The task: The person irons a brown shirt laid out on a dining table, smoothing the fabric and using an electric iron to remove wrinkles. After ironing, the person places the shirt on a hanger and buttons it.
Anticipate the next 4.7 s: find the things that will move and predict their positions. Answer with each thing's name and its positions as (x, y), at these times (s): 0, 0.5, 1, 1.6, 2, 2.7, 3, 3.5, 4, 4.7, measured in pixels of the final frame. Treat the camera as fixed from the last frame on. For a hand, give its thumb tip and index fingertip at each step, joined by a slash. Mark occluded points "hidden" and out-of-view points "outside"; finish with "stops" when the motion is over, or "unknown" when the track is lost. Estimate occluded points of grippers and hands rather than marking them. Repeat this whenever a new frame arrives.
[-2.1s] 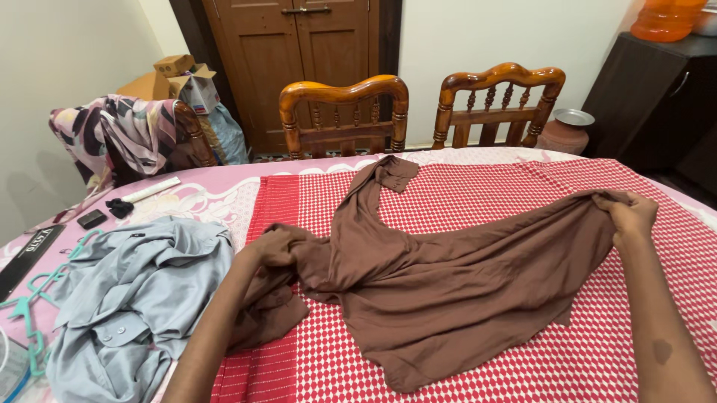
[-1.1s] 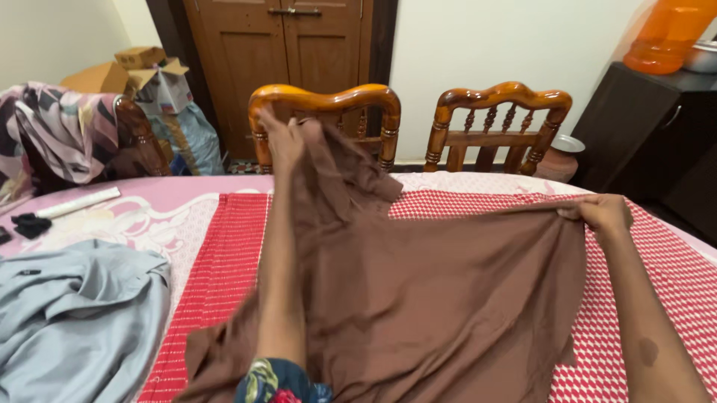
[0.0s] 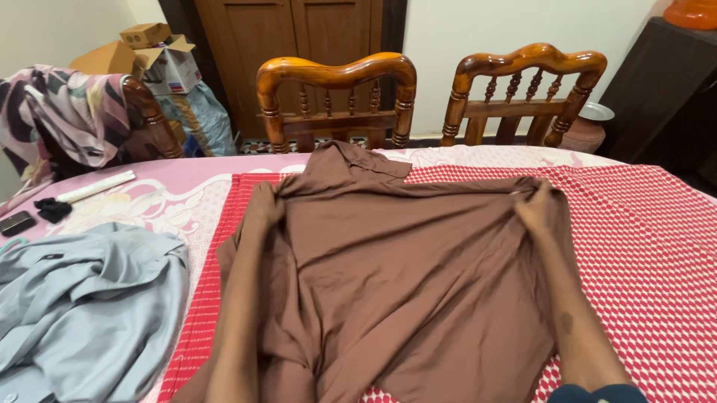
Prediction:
brown shirt: (398, 285) (393, 287) (395, 280) (383, 279) (390, 280) (388, 264) (382, 284) (382, 304) (373, 301) (415, 353)
left hand: (277, 195)/(268, 185) (282, 207)/(268, 183) (281, 199)/(274, 198) (258, 181)/(257, 183) (274, 192)/(263, 186) (285, 193)/(259, 171) (268, 245)/(263, 243) (295, 367)/(287, 336) (214, 298)/(233, 305) outside
right hand: (524, 187)/(541, 175) (418, 182)/(424, 186) (368, 171)/(376, 155) (480, 172)/(479, 163) (519, 206)/(521, 178) (495, 176)/(525, 153) (510, 238)/(520, 205) outside outside/(484, 402) outside

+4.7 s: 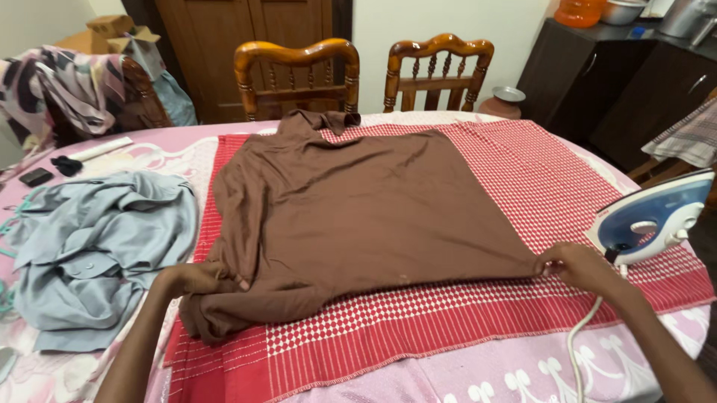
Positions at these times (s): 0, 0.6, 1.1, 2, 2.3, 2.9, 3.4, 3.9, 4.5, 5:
brown shirt: (358, 215) (345, 215) (356, 209) (355, 210) (361, 207) (351, 214) (351, 214) (358, 215) (350, 208) (348, 205)
left hand: (239, 294)/(240, 291) (221, 212)/(206, 229) (222, 208)/(216, 222) (203, 238)/(212, 227) (188, 242)/(192, 234) (229, 165)/(216, 171) (214, 148)/(214, 147) (240, 146)/(234, 147) (260, 145)/(240, 128) (268, 166)/(260, 152)
right hand: (544, 274)/(535, 270) (362, 239)/(363, 228) (224, 354)/(207, 305) (181, 334)/(156, 337) (258, 225)/(250, 223) (462, 144)/(466, 145) (435, 136)/(441, 125) (425, 131)/(425, 125) (426, 129)/(442, 114) (284, 180)/(280, 167)

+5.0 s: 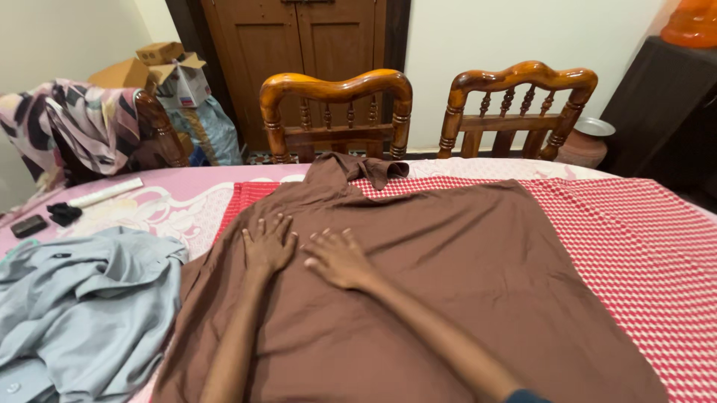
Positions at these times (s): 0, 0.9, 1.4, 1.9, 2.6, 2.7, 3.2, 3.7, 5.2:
brown shirt: (392, 297) (404, 299) (389, 311) (394, 316) (399, 300) (396, 295) (400, 295) (393, 299) (390, 303)
left hand: (295, 235)/(287, 215) (310, 244)/(295, 221) (259, 281)/(256, 276) (259, 321)/(256, 292) (372, 199)/(372, 200) (372, 198)/(370, 200) (373, 200)/(372, 194) (382, 208)/(370, 190) (356, 250)/(343, 235)
right hand: (309, 265)/(306, 244) (510, 216)/(523, 204) (567, 281)/(589, 290) (583, 303)/(612, 321) (524, 203)/(524, 186) (516, 195)/(514, 178) (513, 190)/(517, 191) (469, 203)/(477, 193) (439, 241)/(452, 227)

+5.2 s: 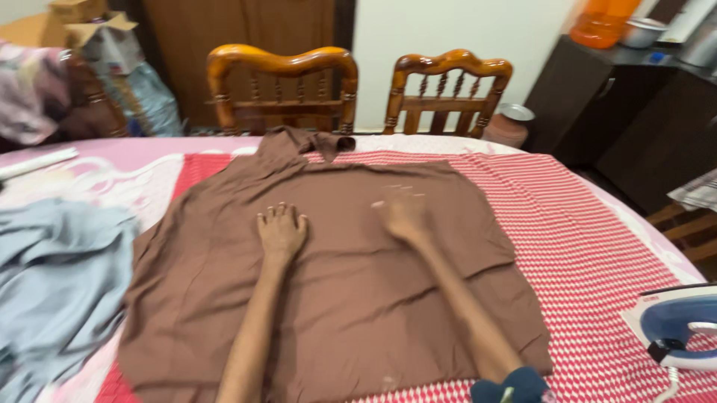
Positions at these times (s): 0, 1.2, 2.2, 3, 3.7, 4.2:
left hand: (304, 217)/(291, 205) (256, 337)/(244, 298) outside/(390, 398) (219, 306)/(204, 277) (247, 304)/(221, 274) (287, 321)/(264, 288)
right hand: (378, 207)/(389, 195) (369, 299)/(378, 273) (560, 381)/(560, 344) (228, 339)/(233, 299) (386, 297)/(406, 270) (491, 328)/(508, 300)

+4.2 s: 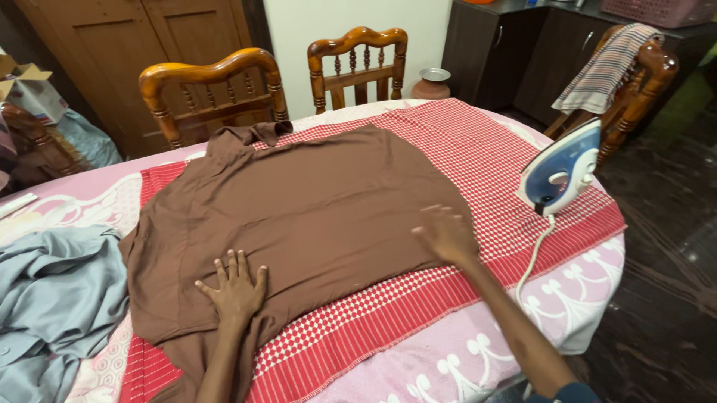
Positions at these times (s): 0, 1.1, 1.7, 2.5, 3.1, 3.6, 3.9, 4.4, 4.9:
brown shirt: (291, 224) (302, 228) (302, 228) (320, 229) (322, 228) (323, 229) (324, 229) (324, 228) (322, 220)
blue and white electric iron: (560, 171) (578, 174) (334, 185) (235, 205) (216, 210) (218, 199) (202, 191) (222, 198) (219, 195)
left hand: (262, 270)/(236, 251) (460, 199)/(453, 169) (191, 200)/(185, 197) (150, 210)/(145, 203) (151, 226)/(158, 199) (150, 228)/(153, 203) (151, 228)/(149, 206) (159, 183)/(148, 179) (159, 177)/(152, 178)
right hand: (416, 229)/(427, 208) (577, 183)/(592, 180) (314, 191)/(330, 167) (203, 212)/(236, 188) (188, 217)/(218, 190) (181, 200)/(209, 181) (163, 192)/(191, 173) (185, 201)/(212, 179) (181, 198)/(208, 175)

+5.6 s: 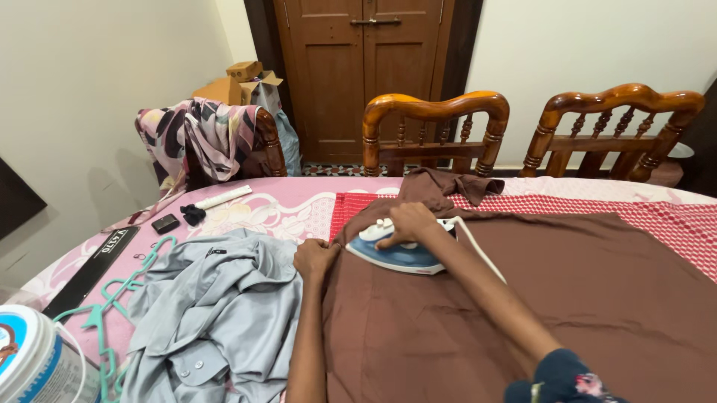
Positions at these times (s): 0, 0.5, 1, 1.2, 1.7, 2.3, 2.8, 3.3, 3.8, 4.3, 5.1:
brown shirt: (504, 313) (502, 304) (504, 310) (504, 311) (496, 310) (512, 317) (509, 311) (524, 319) (515, 306) (523, 313) (521, 323)
blue and white electric iron: (400, 246) (394, 230) (410, 249) (402, 251) (391, 229) (453, 266) (433, 233) (461, 263) (446, 249) (399, 224) (425, 261)
left hand: (338, 247)/(330, 250) (333, 250)/(328, 247) (333, 253)/(331, 246) (332, 254)/(333, 247) (325, 253)/(334, 246) (328, 251)/(339, 244) (325, 251)/(336, 243) (338, 242)/(333, 241) (362, 200)/(356, 205) (354, 213)/(351, 214) (347, 270)/(339, 245)
right hand: (380, 251)/(405, 228) (365, 223)/(391, 206) (395, 258)/(421, 230) (386, 261)/(414, 232) (363, 219)/(390, 206) (432, 270)/(466, 243) (399, 227)/(427, 209) (435, 264)/(469, 241) (422, 245)/(454, 227) (372, 219)/(396, 201) (401, 264)/(429, 239)

